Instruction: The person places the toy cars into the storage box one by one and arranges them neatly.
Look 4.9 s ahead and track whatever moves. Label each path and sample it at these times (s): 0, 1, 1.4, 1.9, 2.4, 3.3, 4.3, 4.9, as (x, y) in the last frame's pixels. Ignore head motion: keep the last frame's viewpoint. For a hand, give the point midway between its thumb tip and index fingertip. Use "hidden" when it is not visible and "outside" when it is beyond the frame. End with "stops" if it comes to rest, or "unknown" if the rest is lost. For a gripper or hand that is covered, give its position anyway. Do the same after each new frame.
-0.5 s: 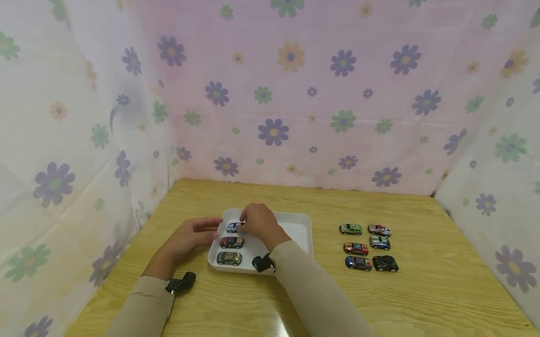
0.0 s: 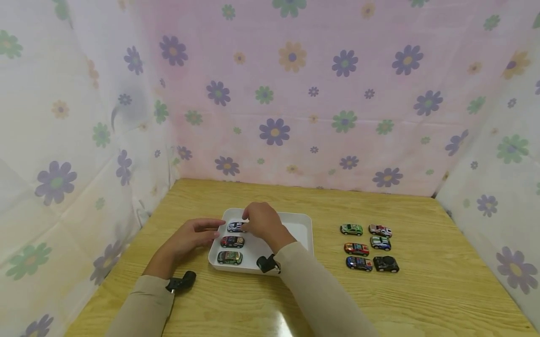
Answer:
right hand: (236, 225) (264, 221) (286, 228) (319, 236) (351, 245) (359, 259) stops

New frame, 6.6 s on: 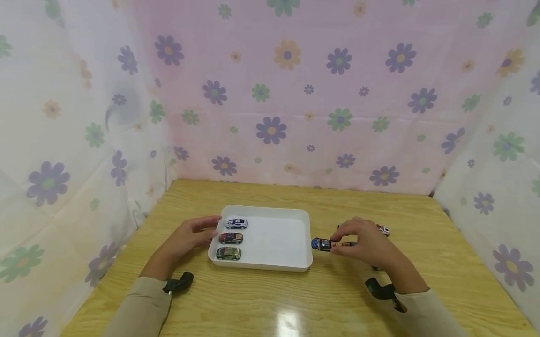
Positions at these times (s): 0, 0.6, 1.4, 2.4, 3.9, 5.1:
dark blue toy car: (324, 245) (311, 243) (295, 240) (271, 233) (260, 251) (260, 254)
right hand: (325, 246) (312, 246) (295, 242) (272, 236) (258, 251) (259, 254)

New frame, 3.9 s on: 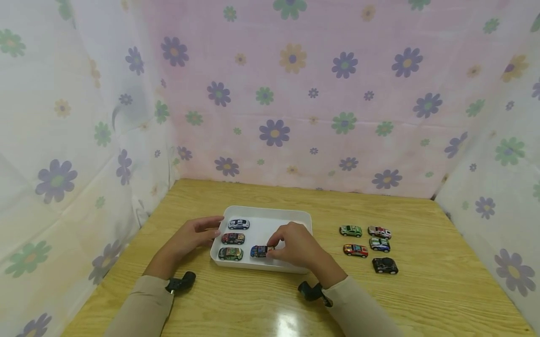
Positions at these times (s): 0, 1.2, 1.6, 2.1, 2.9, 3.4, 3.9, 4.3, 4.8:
right hand: (261, 252) (262, 255) (262, 256) (263, 256) (273, 245) (284, 244) (300, 241) (316, 235) (342, 232)

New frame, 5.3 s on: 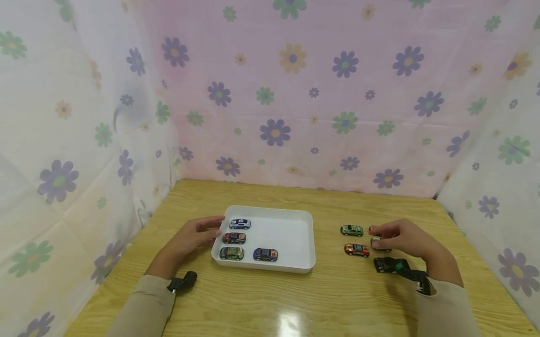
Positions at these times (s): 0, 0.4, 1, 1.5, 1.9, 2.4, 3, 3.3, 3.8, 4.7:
red and yellow toy car: (357, 250) (357, 250) (357, 250) (355, 249) (356, 250) (360, 246) (350, 234) (340, 228) (320, 224) (285, 222)
right hand: (365, 238) (363, 248) (360, 252) (357, 252) (357, 251) (360, 247) (353, 234) (342, 229) (323, 226) (286, 223)

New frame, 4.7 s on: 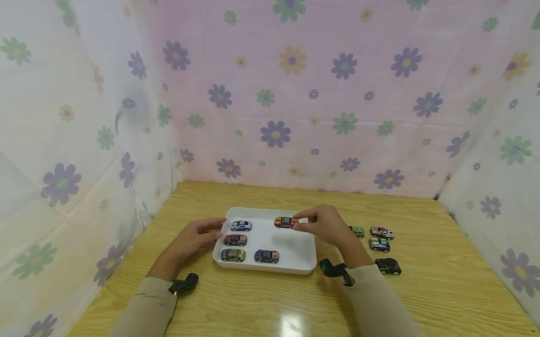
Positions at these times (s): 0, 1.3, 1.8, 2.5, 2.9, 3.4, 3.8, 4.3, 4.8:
red and yellow toy car: (286, 223) (267, 237) stops
right hand: (287, 224) (264, 236) (267, 241) (268, 242) (268, 242) (269, 243) (269, 242) (274, 237) (292, 228)

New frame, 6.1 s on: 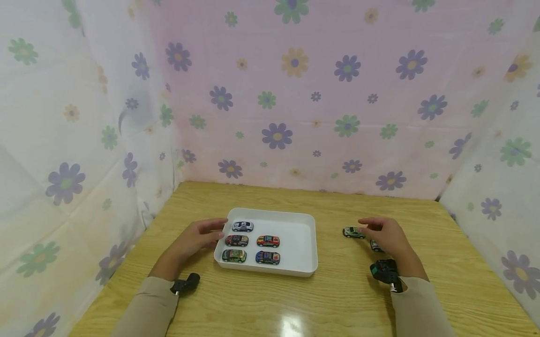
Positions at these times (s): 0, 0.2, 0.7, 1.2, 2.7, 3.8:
bright green toy car: (354, 233) (354, 233) (354, 232) (354, 231) (347, 222) (321, 213)
right hand: (353, 225) (353, 227) (352, 231) (352, 231) (346, 221) (319, 214)

